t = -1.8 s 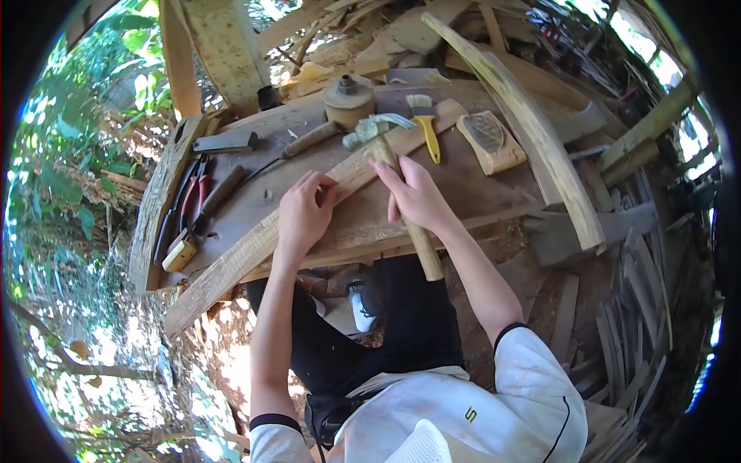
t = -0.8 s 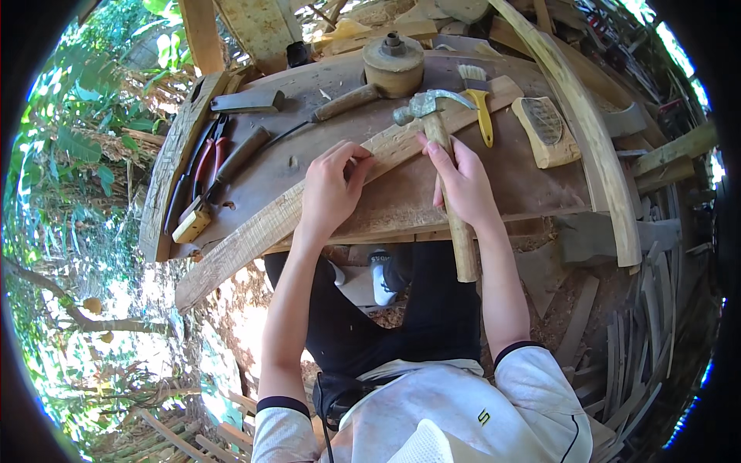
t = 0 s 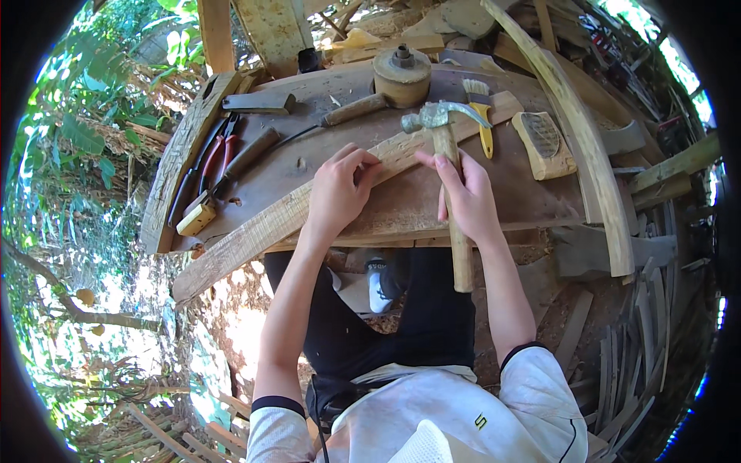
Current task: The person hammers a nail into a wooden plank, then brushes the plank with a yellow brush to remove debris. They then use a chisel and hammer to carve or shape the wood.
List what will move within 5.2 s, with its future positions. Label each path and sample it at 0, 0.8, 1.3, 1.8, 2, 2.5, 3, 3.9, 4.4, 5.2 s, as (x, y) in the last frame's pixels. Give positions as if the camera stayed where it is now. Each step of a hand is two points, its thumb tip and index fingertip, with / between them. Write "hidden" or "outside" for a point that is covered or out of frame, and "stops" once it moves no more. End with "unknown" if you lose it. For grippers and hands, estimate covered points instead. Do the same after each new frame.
claw hammer with wooden handle: (452, 179) (439, 195) (439, 178) (443, 187) (442, 186) (443, 186) (443, 188) (436, 203) (447, 199) (435, 200)
small metal nail: (382, 163) (382, 163) (382, 162) (370, 152) (375, 157) (379, 160) (379, 160) (376, 162) (380, 162) (382, 165)
right hand: (442, 153)/(430, 160) (423, 181)/(430, 194) (424, 159)/(419, 166) (433, 156)/(421, 162) (432, 156)/(421, 161) (431, 156)/(420, 162) (430, 157)/(418, 159) (415, 193)/(425, 200) (431, 184)/(432, 198) (414, 189)/(423, 198)

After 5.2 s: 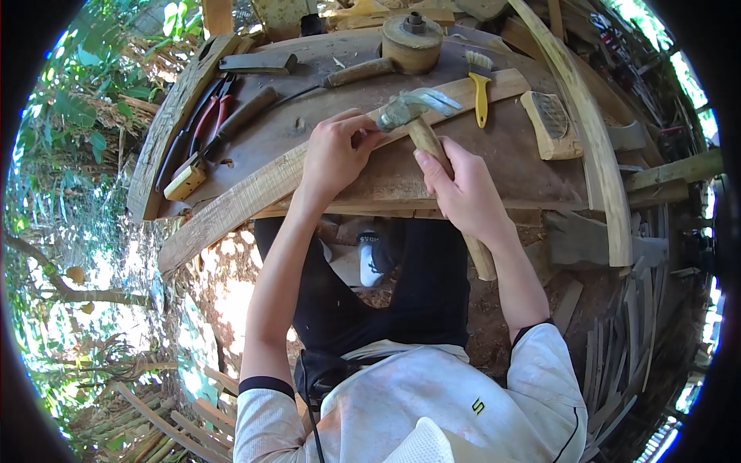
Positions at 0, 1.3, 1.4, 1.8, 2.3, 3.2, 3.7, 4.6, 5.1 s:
claw hammer with wooden handle: (440, 169) (443, 154) (444, 154) (444, 154) (443, 153) (445, 169) (443, 151) (439, 155) (439, 156)
right hand: (420, 155)/(427, 166) (436, 121)/(423, 129) (437, 121)/(424, 130) (435, 120)/(421, 128) (435, 122)/(419, 128) (430, 152)/(434, 165) (429, 128)/(419, 136) (429, 125)/(415, 129) (429, 124)/(414, 129)

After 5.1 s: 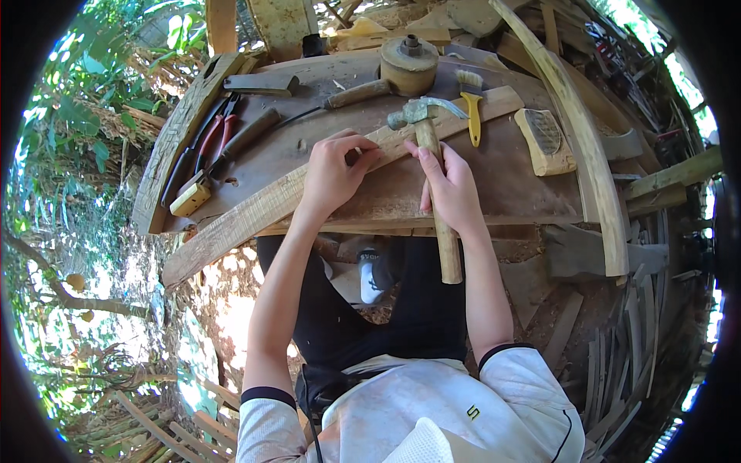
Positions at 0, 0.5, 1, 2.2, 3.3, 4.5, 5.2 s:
claw hammer with wooden handle: (434, 176) (444, 179) (443, 185) (433, 175) (433, 174) (420, 164) (429, 166)
small metal nail: (382, 148) (383, 149) (384, 149) (362, 141) (367, 130) (366, 134) (373, 130)
left hand: (377, 154)/(372, 149) (379, 155)/(376, 151) (380, 156)/(379, 149) (357, 136)/(354, 139) (363, 130)/(355, 129) (369, 134)/(364, 130) (370, 131)/(364, 129)
right hand: (424, 146)/(411, 150) (435, 153)/(422, 165) (427, 171)/(429, 187) (424, 144)/(411, 150) (423, 147)/(410, 152) (405, 146)/(412, 159) (419, 137)/(409, 150)

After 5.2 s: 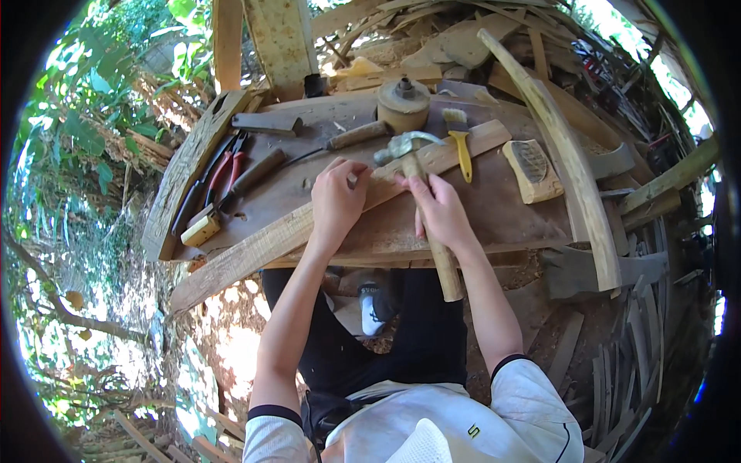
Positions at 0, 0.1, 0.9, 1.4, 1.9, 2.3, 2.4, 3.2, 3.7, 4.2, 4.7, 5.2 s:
small metal nail: (372, 169) (370, 167) (370, 169) (370, 167) (373, 169) (374, 169) (374, 169) (373, 168) (373, 168) (371, 171) (375, 172) (357, 163)

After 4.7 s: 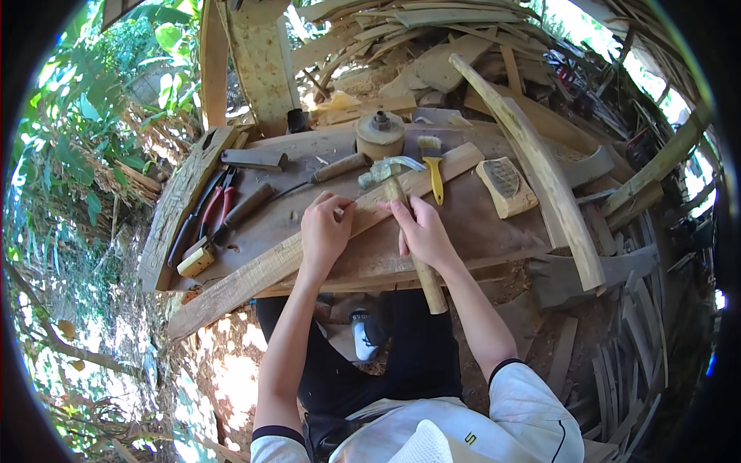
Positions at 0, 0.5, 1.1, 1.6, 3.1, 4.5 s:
small metal nail: (355, 203) (338, 196) (353, 200) stops
right hand: (393, 203)/(388, 213) (400, 202)/(389, 211) (399, 203)/(389, 211) (402, 198)/(395, 210) (396, 202)/(388, 214) (389, 210)/(394, 227)

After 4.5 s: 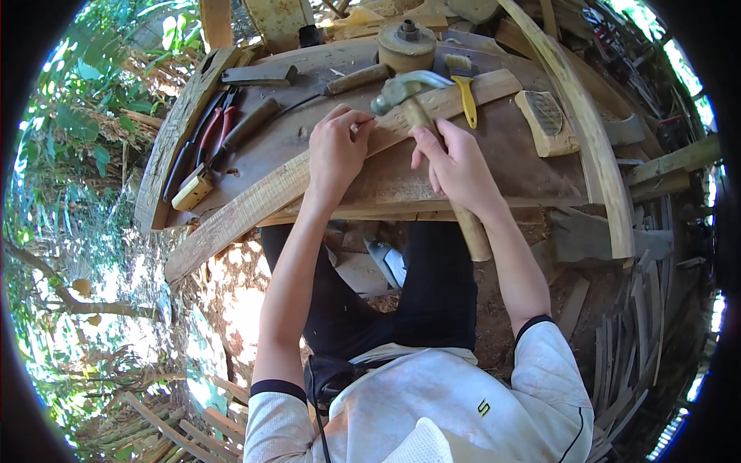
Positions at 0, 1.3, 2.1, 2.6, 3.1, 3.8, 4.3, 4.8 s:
right hand: (419, 126)/(423, 148) (431, 117)/(420, 131) (422, 118)/(419, 138) (414, 128)/(416, 143) (422, 118)/(413, 134) (422, 119)/(412, 134) (421, 119)/(412, 133) (411, 127)/(411, 139)

